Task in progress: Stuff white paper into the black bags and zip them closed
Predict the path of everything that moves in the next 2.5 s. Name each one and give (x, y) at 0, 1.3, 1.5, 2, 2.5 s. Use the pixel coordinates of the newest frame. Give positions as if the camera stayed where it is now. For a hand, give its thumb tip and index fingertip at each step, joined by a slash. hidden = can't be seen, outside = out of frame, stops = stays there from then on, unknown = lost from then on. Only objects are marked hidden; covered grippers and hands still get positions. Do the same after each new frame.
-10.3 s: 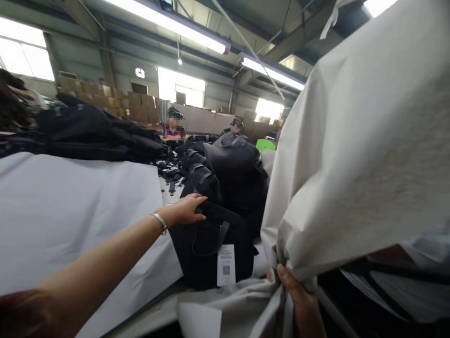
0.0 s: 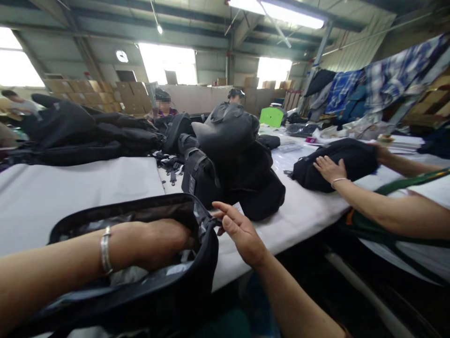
black zip bag with handles: (137, 268) (127, 292) (136, 295) (144, 287) (134, 284)
left hand: (178, 249)/(182, 252) (192, 243)/(197, 215) (213, 238)/(212, 222) (223, 225)/(227, 227) (200, 213)/(198, 225)
right hand: (221, 218)/(213, 205) (223, 228)/(226, 229) (227, 220)/(230, 217) (234, 218)/(236, 210) (225, 206)/(227, 199)

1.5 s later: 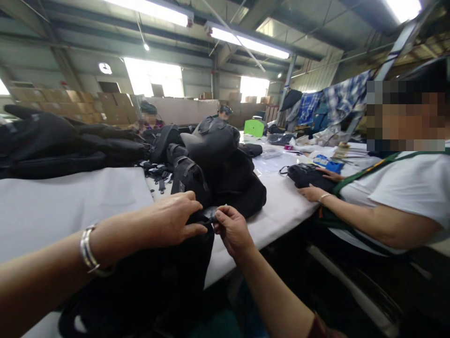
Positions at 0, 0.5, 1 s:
black zip bag with handles: (137, 277) (144, 271) (133, 272)
left hand: (203, 226)/(202, 215) (211, 218)/(215, 221) (191, 208)/(189, 219)
right hand: (214, 212)/(217, 212) (220, 211)/(222, 206) (213, 204)/(214, 198)

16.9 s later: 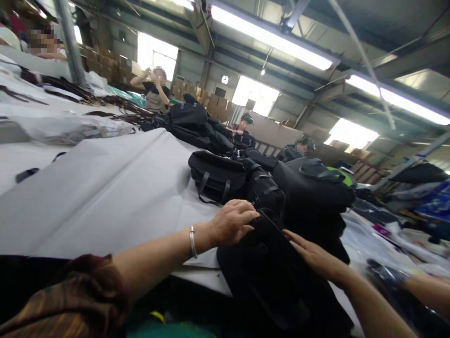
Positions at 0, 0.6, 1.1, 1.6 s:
black zip bag with handles: (274, 277) (274, 264) (280, 260) (287, 261)
large flat white paper sheet: (112, 202) (149, 194) (157, 188) (150, 191)
left hand: (250, 231)/(254, 220) (212, 241)/(208, 240) (210, 213)/(203, 216) (198, 222)/(202, 224)
right hand: (290, 239)/(281, 231) (298, 245)/(296, 233) (286, 236)/(288, 222) (242, 241)/(239, 228)

